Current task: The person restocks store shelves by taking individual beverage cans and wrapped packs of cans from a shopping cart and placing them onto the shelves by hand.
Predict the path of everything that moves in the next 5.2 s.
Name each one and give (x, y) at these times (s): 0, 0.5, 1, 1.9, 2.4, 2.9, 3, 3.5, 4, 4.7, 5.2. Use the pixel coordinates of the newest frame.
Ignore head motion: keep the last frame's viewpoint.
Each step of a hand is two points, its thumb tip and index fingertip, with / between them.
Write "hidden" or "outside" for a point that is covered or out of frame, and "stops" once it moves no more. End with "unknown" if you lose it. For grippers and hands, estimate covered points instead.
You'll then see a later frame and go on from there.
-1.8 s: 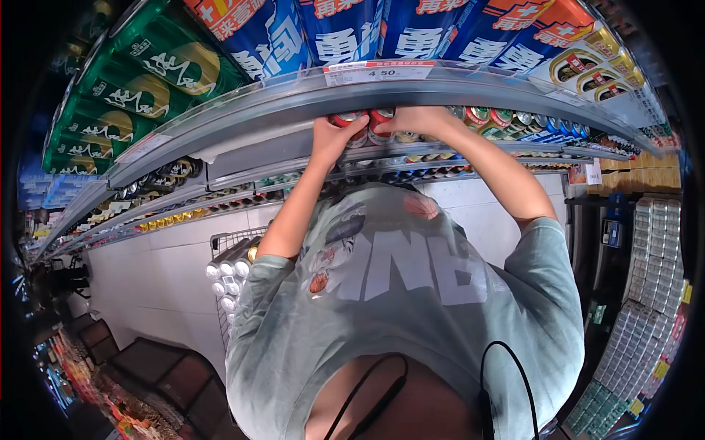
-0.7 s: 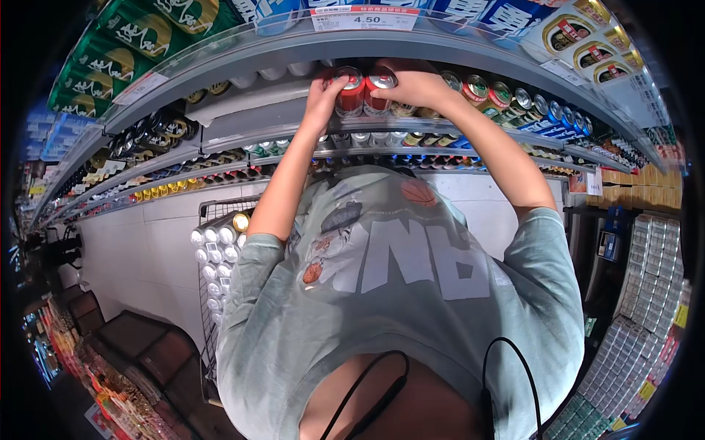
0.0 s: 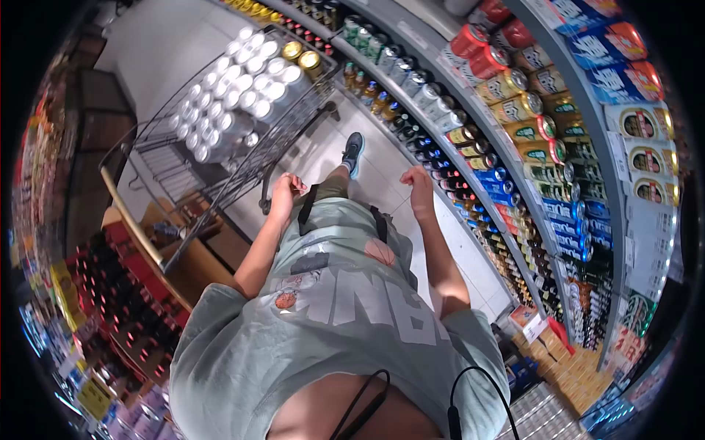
silver can with dark blue rim: hidden hidden (242, 155) (243, 175) (238, 162) (217, 142) (229, 119) outside outside (426, 8) (429, 12)
silver can with dark blue rim: (251, 141) (251, 141) (251, 141) (263, 130) (242, 116) (393, 179) (405, 185) (449, 89) (454, 5) (444, 11) (444, 18)
left hand: (291, 174)/(296, 182) (220, 170)/(224, 173) (240, 170)/(231, 164) (248, 166)/(243, 173) (238, 176)/(231, 163) (218, 156)/(211, 132) (229, 135)/(224, 106) outside outside outside outside
right hand: (414, 170)/(408, 178) (351, 187)/(346, 194) (234, 133)/(240, 122) (246, 151)/(255, 142) (244, 130)/(252, 104) (387, 188)/(406, 170) (399, 194)/(418, 180) (446, 95)/(475, 79) (448, 2)/outside outside outside

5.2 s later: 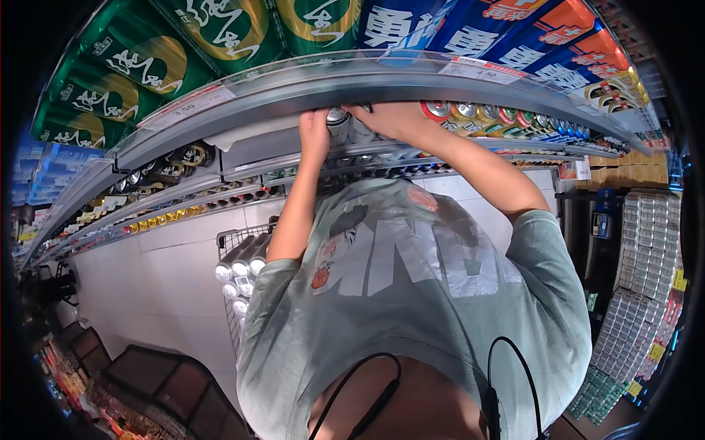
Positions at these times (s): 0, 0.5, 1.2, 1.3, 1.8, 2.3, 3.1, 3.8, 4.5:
gold beer can: (278, 251) (278, 251) (278, 251) (278, 251) (278, 251) (278, 251) (280, 249) (263, 249) (261, 251)
gold beer can: (298, 246) (298, 246) (298, 246) (298, 246) (298, 246) (298, 246) (296, 251) (280, 248) (280, 201)
left hand: (324, 102)/(332, 97) (323, 107)/(327, 96) (356, 291)/(361, 286) (381, 315)/(385, 311) (399, 313)/(395, 306) (335, 335)/(321, 334) (283, 256)/(265, 243) (264, 259)/(245, 247) (265, 260)/(245, 248)
right hand: (347, 106)/(356, 81) (347, 104)/(358, 80) (427, 213)/(424, 216) (432, 234)/(433, 241) (432, 293)/(430, 291) (464, 275)/(462, 273) (302, 259)/(275, 248) (283, 261)/(266, 247) (277, 223)/(262, 186)

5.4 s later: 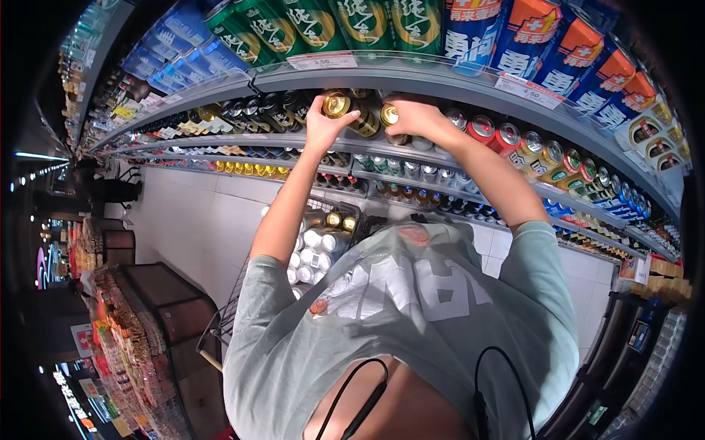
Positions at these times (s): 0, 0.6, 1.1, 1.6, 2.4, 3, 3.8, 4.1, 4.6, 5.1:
gold beer can: (348, 112) (371, 115) (371, 117) (372, 118) (370, 121) stops
gold beer can: (349, 223) (349, 223) (349, 223) (349, 223) (349, 223) (362, 228) hidden hidden (347, 225) (326, 165)
left hand: (357, 115)/(340, 96) (380, 112)/(366, 98) (369, 103)/(367, 102) (361, 111)/(357, 108) (324, 286)/(324, 277) (312, 317)/(314, 314) (311, 304)/(314, 303) (314, 305)/(317, 303) (302, 236)/(302, 229) (339, 219)/(335, 210)
right hand: (391, 132)/(386, 103) (392, 128)/(392, 112) (391, 127)/(388, 110) (393, 125)/(382, 99) (330, 224)/(330, 219) (334, 220)/(352, 217) (340, 226)/(343, 209) (350, 230)/(339, 208) (345, 222)/(344, 218) (321, 174)/(311, 147)

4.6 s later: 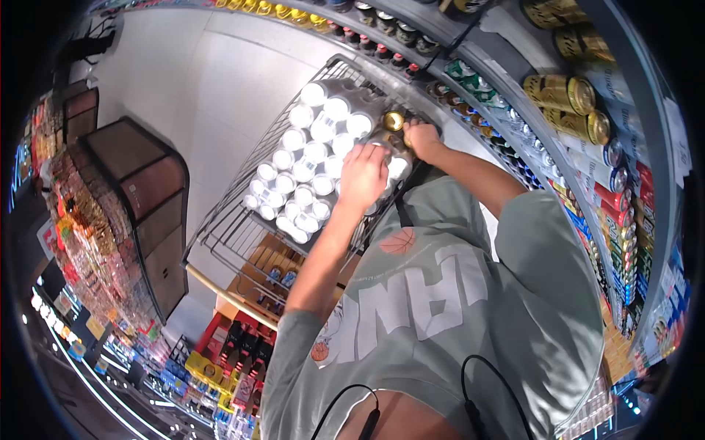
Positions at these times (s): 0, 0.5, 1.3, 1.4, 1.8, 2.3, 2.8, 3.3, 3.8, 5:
gold beer can: (409, 134) (505, 128) (535, 58) stops
gold beer can: (393, 122) (400, 125) (413, 131) (412, 135) (421, 145) (446, 164) (522, 39) (517, 29) (503, 33) (487, 30)
wire shopping cart: (303, 192) (303, 192) (303, 192) (303, 192) (303, 192) (303, 192) (303, 192) (303, 192) (303, 192) (315, 206)
left hand: (381, 164)/(384, 154) (407, 129)/(402, 113) (419, 147)/(401, 121) (417, 150)/(403, 122) (421, 168)/(391, 122) (435, 172)/(406, 121) (352, 215)/(345, 205) (336, 226)/(335, 222) (295, 260)/(294, 257) (273, 263)/(280, 264)
right hand: (413, 135)/(411, 127) (515, 161)/(521, 106) (544, 75)/(550, 37) (545, 76)/(550, 39) (581, 132)/(589, 75) (440, 214)/(457, 113) (508, 59)/(522, 5) (506, 34)/outside (498, 37)/outside (395, 103)/(404, 94)

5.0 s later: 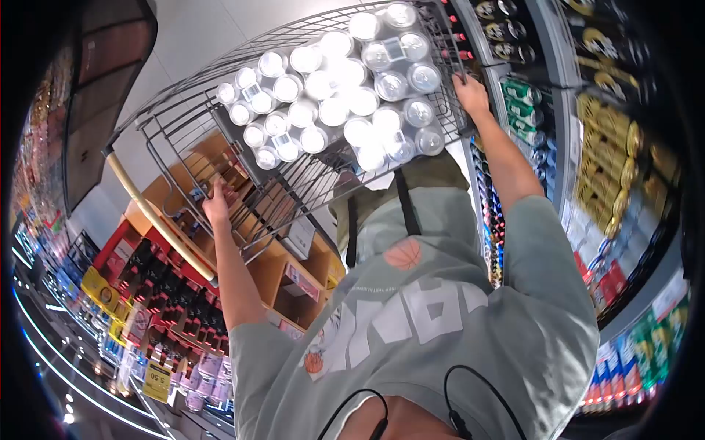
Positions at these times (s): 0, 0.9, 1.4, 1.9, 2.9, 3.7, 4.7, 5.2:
wire shopping cart: (303, 132) (308, 123) (315, 134) (324, 131) (342, 165) (355, 182) (366, 211) (376, 228)
left hand: (218, 181)/(225, 184) (222, 195)/(227, 195) (232, 203)/(235, 204) (241, 207)/(245, 206) (264, 228)/(265, 226) (281, 242)/(282, 239) (305, 263)/(305, 261) (317, 275)/(316, 272)
right hand: (451, 78)/(460, 75) (457, 92)/(464, 90) (462, 106)/(466, 105) (471, 112)/(475, 110) (480, 143)/(482, 140) (484, 174)/(487, 171) (477, 217)/(479, 212) (477, 240)/(481, 235)

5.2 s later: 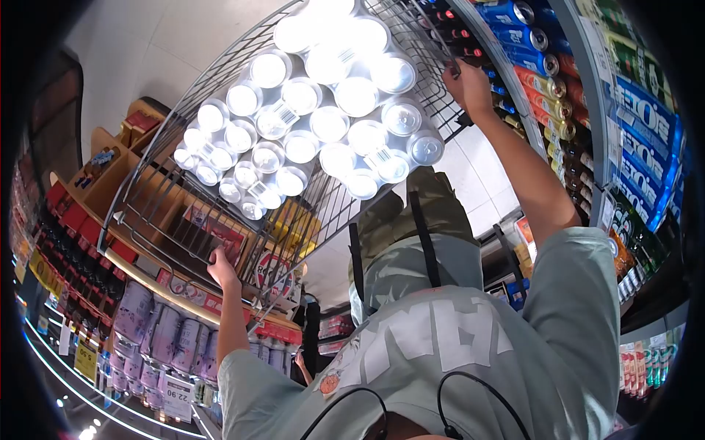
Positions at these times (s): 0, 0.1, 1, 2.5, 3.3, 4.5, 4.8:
wire shopping cart: (281, 148) (289, 154) (351, 208) (365, 258) (382, 268) (423, 294) (422, 296)
left hand: (220, 245)/(225, 244) (225, 248)/(229, 247) (252, 263)/(255, 261) (268, 277)/(271, 273) (281, 291)/(281, 286) (304, 314)/(307, 306) (302, 314)/(305, 306)
right hand: (446, 69)/(452, 64) (452, 79)/(458, 73) (485, 166)/(487, 161) (486, 250)/(490, 245) (487, 268)/(489, 264) (499, 288)/(498, 283) (497, 290)/(496, 284)

